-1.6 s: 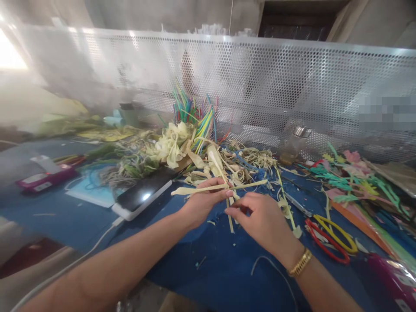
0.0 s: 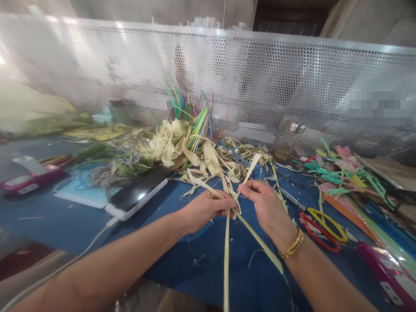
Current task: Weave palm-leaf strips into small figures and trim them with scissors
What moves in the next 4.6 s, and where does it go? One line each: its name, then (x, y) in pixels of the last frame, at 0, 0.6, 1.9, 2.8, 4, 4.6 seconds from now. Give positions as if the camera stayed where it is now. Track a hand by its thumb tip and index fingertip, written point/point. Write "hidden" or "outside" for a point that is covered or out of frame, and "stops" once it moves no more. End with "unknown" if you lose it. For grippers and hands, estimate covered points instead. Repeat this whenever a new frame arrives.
woven pale palm-leaf strips: (232, 204) (227, 192) (237, 182) (229, 198) (231, 192) (233, 196)
left hand: (240, 203)/(239, 208) (237, 198)/(230, 195) (227, 189)/(234, 181) (237, 199)/(232, 201) (232, 189)/(237, 192) (237, 198)/(235, 212)
right hand: (238, 185)/(243, 194) (233, 196)/(237, 211) (241, 189)/(236, 189) (234, 203)/(236, 207) (241, 186)/(237, 195) (235, 187)/(234, 193)

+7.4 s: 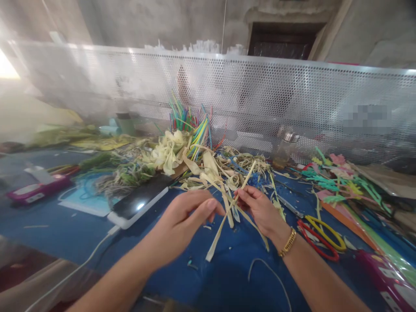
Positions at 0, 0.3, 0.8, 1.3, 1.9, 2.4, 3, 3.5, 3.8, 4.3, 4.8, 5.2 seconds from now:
woven pale palm-leaf strips: (233, 202) (233, 199) (229, 194) (226, 202) (225, 194) (227, 198) (225, 200) (229, 194) (229, 196) (226, 198) (229, 194) (225, 189)
left hand: (207, 206)/(213, 213) (233, 203)/(235, 202) unknown
right hand: (239, 191)/(237, 195) (241, 189)/(237, 192) (235, 198)/(236, 206) (231, 208)/(236, 218) (235, 197)/(238, 197) (235, 200)/(232, 205) (238, 201)/(235, 209) (239, 193)/(238, 190) (235, 198)/(234, 203) (233, 201)/(234, 207) (234, 200)/(236, 204) (234, 199)/(233, 201)

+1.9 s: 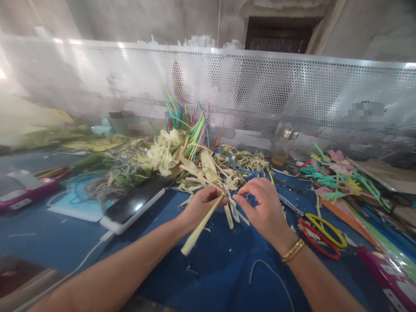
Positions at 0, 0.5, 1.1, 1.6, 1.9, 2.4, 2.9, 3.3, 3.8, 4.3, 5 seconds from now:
left hand: (231, 200)/(227, 201) (229, 202)/(227, 209) (229, 203)/(218, 212) (229, 199)/(230, 201) (229, 201)/(230, 201) (226, 196)/(225, 207) (231, 199)/(229, 197) (224, 191)/(222, 193) (226, 196)/(221, 197) (225, 195)/(220, 191) (224, 194)/(223, 192)
right hand: (235, 198)/(237, 197) (234, 200)/(231, 206) (238, 201)/(234, 209) (239, 194)/(238, 189) (234, 198)/(233, 203) (232, 202)/(233, 208) (234, 201)/(235, 204) (234, 199)/(232, 201) (232, 199)/(231, 200) (231, 200)/(230, 203) (233, 200)/(224, 198)

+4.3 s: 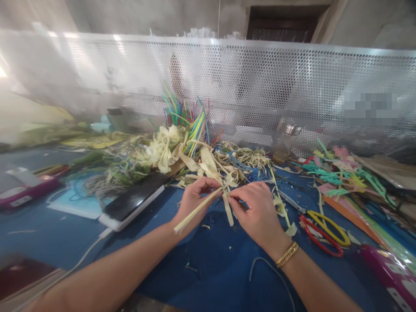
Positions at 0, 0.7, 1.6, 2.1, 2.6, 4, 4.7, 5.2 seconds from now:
left hand: (224, 192)/(220, 188) (223, 191)/(222, 190) (226, 192)/(226, 191) (230, 198)/(224, 194) (224, 192)/(219, 190) (228, 199)/(230, 198) (225, 193)/(225, 199) (222, 191)/(218, 195)
right hand: (231, 198)/(230, 201) (233, 197)/(224, 195) (231, 196)/(231, 198) (231, 197)/(232, 197) (232, 202)/(223, 196) (229, 195)/(232, 199) (229, 196)/(225, 196) (235, 198)/(225, 193)

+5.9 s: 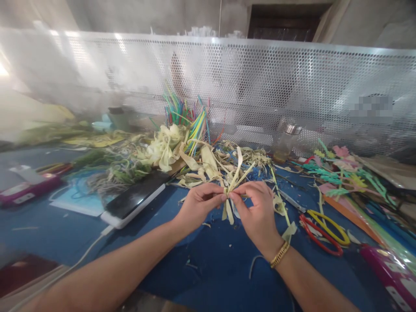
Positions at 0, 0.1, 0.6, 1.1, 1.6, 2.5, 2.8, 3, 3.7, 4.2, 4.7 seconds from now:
woven pale palm-leaf strips: (227, 193) (227, 193) (227, 193) (225, 188) (217, 182) (221, 185) (223, 186) (224, 186) (226, 189) (232, 196) (234, 205)
left hand: (230, 197)/(228, 201) (229, 197)/(230, 200) (224, 197)/(227, 192) (227, 194)/(221, 190) (220, 185)/(216, 181) (224, 189)/(222, 192) (225, 189)/(225, 191) (226, 190)/(225, 187) (226, 191)/(224, 186) (232, 199)/(230, 196) (234, 205)/(232, 211)
right hand: (231, 193)/(233, 198) (232, 193)/(236, 189) (231, 192)/(233, 196) (228, 194)/(227, 193) (225, 208)/(212, 201) (225, 203)/(227, 216) (224, 203)/(226, 216) (226, 201)/(225, 214) (227, 199)/(226, 212) (238, 185)/(242, 199) (258, 175)/(260, 180)

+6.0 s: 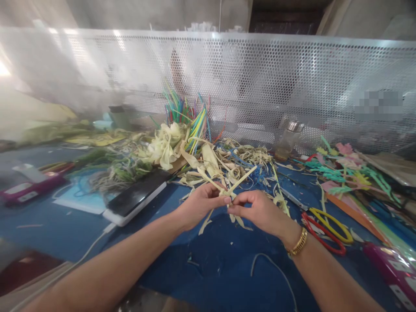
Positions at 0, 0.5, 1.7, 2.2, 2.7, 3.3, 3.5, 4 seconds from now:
woven pale palm-leaf strips: (229, 194) (232, 196) (225, 178) (231, 188) (225, 195) (227, 188) (230, 193) (232, 196)
left hand: (233, 200)/(230, 195) (234, 203)/(221, 209) (226, 187)/(229, 174) (231, 201)/(237, 186) (230, 198)/(226, 204) (230, 192)/(230, 186) (231, 194)/(233, 192) (236, 204)/(234, 207)
right hand: (229, 210)/(234, 217) (239, 190)/(240, 194) (231, 194)/(234, 192) (241, 190)/(239, 191) (236, 195)/(236, 199) (243, 190)/(243, 194) (241, 188)/(238, 189) (236, 189)/(238, 197)

